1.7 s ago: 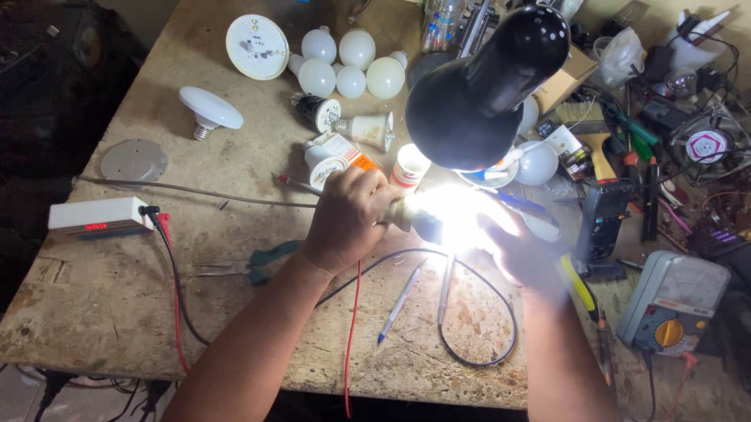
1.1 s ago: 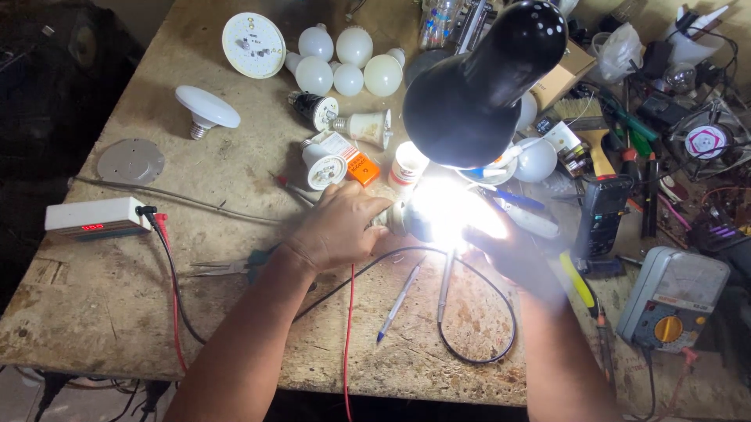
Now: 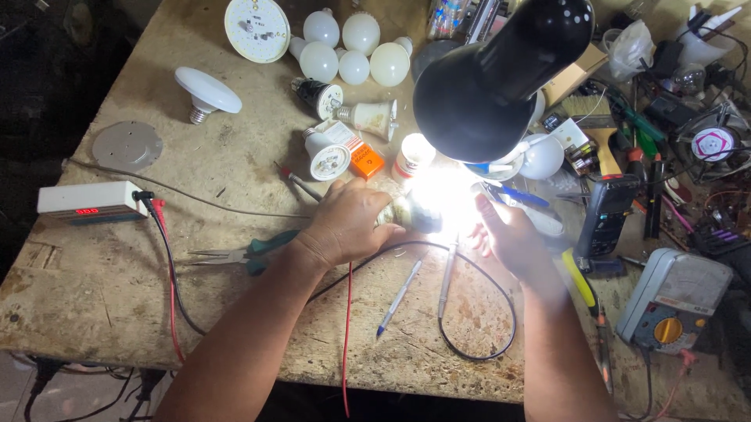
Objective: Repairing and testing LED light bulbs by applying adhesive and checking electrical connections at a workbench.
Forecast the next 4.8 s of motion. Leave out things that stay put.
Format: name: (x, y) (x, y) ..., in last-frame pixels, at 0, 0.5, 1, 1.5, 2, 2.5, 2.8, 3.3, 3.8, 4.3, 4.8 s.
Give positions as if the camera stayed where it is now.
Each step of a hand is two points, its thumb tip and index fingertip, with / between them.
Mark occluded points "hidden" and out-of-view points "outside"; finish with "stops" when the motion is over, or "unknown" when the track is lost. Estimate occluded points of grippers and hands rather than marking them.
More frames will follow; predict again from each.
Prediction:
large white LED bulb: (447, 209) (449, 204) (449, 211) (447, 211) (447, 205) (443, 214) (441, 212) (439, 214) (437, 205) (415, 211) (443, 228)
cream bulb socket with cord: (394, 211) (400, 203) (391, 208) (394, 206) (398, 199) (396, 206) (391, 206) (392, 204) (368, 197) (375, 186) (366, 189)
left hand: (397, 229)/(383, 210) (400, 222)/(400, 191) (397, 227)/(399, 192) (393, 222)/(400, 191) (392, 218)/(401, 183) (390, 224)/(400, 190) (389, 226)/(396, 191) (388, 226)/(392, 190) (360, 214)/(358, 189) (373, 202)/(372, 172) (428, 255)/(438, 187)
right hand: (478, 195)/(471, 233) (476, 234)/(482, 205) (483, 243)/(479, 208) (482, 209)/(495, 174) (491, 199)/(464, 180) (446, 249)/(455, 182) (437, 261)/(451, 191) (450, 251)/(462, 189) (450, 218)/(459, 173) (470, 212)/(469, 206) (469, 238)/(471, 231)

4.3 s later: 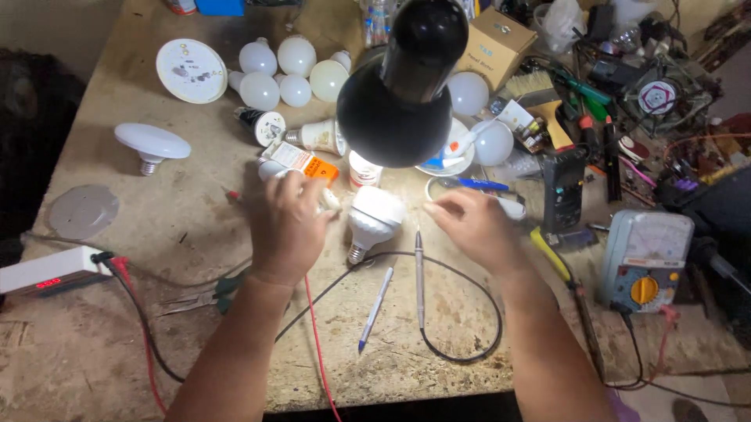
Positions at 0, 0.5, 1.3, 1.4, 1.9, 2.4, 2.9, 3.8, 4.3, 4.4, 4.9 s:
large white LED bulb: (373, 219) (402, 231) (375, 237) (373, 235) (377, 222) (381, 232) (370, 224) stops
cream bulb socket with cord: (325, 204) (319, 208) (309, 215) stops
white marker with red end: hidden hidden (429, 233) (444, 230) (461, 229) (460, 219) (436, 232) (436, 232) (434, 228) (437, 231) (445, 226)
small red marker cap: hidden hidden (422, 280) (413, 277) (402, 240) (375, 217) (348, 198) stops
left hand: (331, 218)/(324, 189) (391, 260)/(385, 193) (401, 273)/(374, 214) (401, 281)/(372, 219) (401, 249)/(391, 248) (400, 272)/(360, 228) (378, 245)/(345, 208) stops
right hand: (424, 210)/(423, 205) (432, 235)/(435, 227) (432, 254)/(431, 232) (433, 258)/(435, 219) (424, 242)/(417, 233) (440, 212)/(443, 201) (403, 224)/(411, 219) (400, 230)/(406, 224) (402, 226)/(407, 222) (399, 227)/(405, 223) (409, 217)/(415, 216)

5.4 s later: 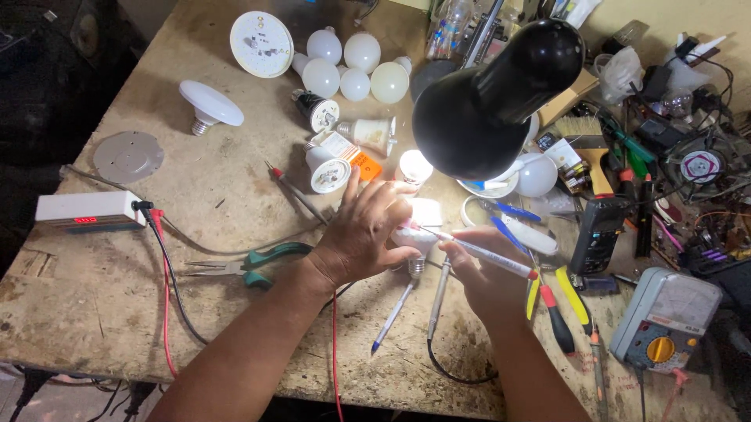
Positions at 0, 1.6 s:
white marker with red end: (483, 253) (525, 207)
left hand: (416, 257)/(401, 222) (423, 300)/(439, 206)
right hand: (446, 246)/(456, 236) (514, 199)/(505, 227)

